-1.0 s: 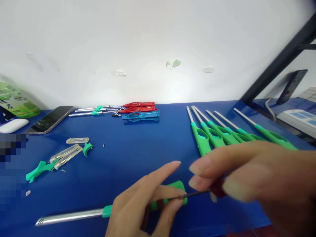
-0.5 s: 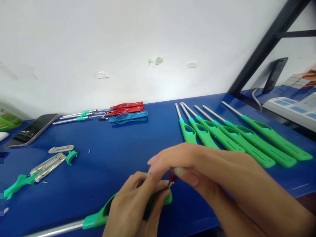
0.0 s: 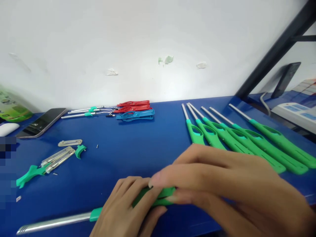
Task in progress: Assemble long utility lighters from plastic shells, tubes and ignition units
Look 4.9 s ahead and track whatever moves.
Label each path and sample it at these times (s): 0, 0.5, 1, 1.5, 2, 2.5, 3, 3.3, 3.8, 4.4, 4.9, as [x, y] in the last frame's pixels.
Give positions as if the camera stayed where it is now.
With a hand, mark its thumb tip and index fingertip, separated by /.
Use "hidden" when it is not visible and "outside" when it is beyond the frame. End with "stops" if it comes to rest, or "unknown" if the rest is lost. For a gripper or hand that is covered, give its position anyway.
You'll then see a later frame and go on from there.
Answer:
green utility lighter: [106, 212] [91, 206] stops
small red-handled screwdriver: [168, 171] [147, 168] [145, 161] [143, 165] [143, 167] [138, 166] [133, 166] [146, 168] [142, 166] [129, 165] hidden
left hand: [158, 202]/[165, 192] [141, 189]/[149, 176] [142, 190]/[149, 176] [142, 189]/[149, 174] [141, 190]/[148, 176] [139, 188]/[150, 182] [142, 190]/[149, 176] stops
right hand: [178, 188]/[152, 193] [151, 158]/[128, 154] [155, 159]/[127, 149] [151, 162]/[123, 156] [149, 160]/[120, 159] unknown

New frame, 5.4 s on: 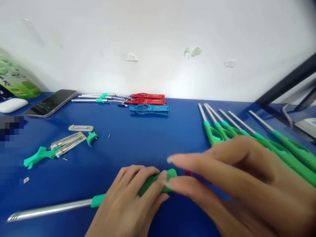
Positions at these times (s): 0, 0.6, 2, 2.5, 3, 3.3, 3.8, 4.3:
green utility lighter: [107, 199] [107, 199] hidden [196, 164] [207, 165] stops
small red-handled screwdriver: hidden hidden hidden hidden [286, 153] [182, 161] [173, 162] [180, 159]
blue plastic half shell: [150, 110] [150, 110] [150, 110] [150, 110] [150, 110] [150, 109] [150, 112] [146, 144]

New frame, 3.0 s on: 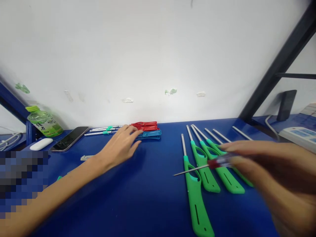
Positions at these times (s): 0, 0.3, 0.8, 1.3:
small red-handled screwdriver: [211, 164] [163, 179] [164, 182] [170, 179]
blue plastic half shell: [148, 136] [145, 136] [144, 139] [142, 167]
left hand: [142, 141]/[145, 135] [136, 139]/[136, 132] [132, 139]/[131, 133] [126, 166]/[128, 159]
right hand: [214, 161]/[215, 152] [172, 179]/[168, 179] [172, 181]/[166, 181] [171, 155]/[167, 156]

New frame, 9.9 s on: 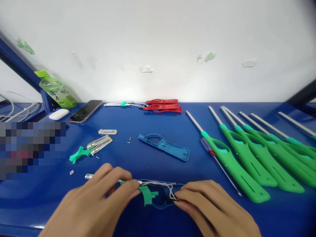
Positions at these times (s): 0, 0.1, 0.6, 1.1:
green plastic trigger: hidden [153, 196] [161, 196] [162, 195]

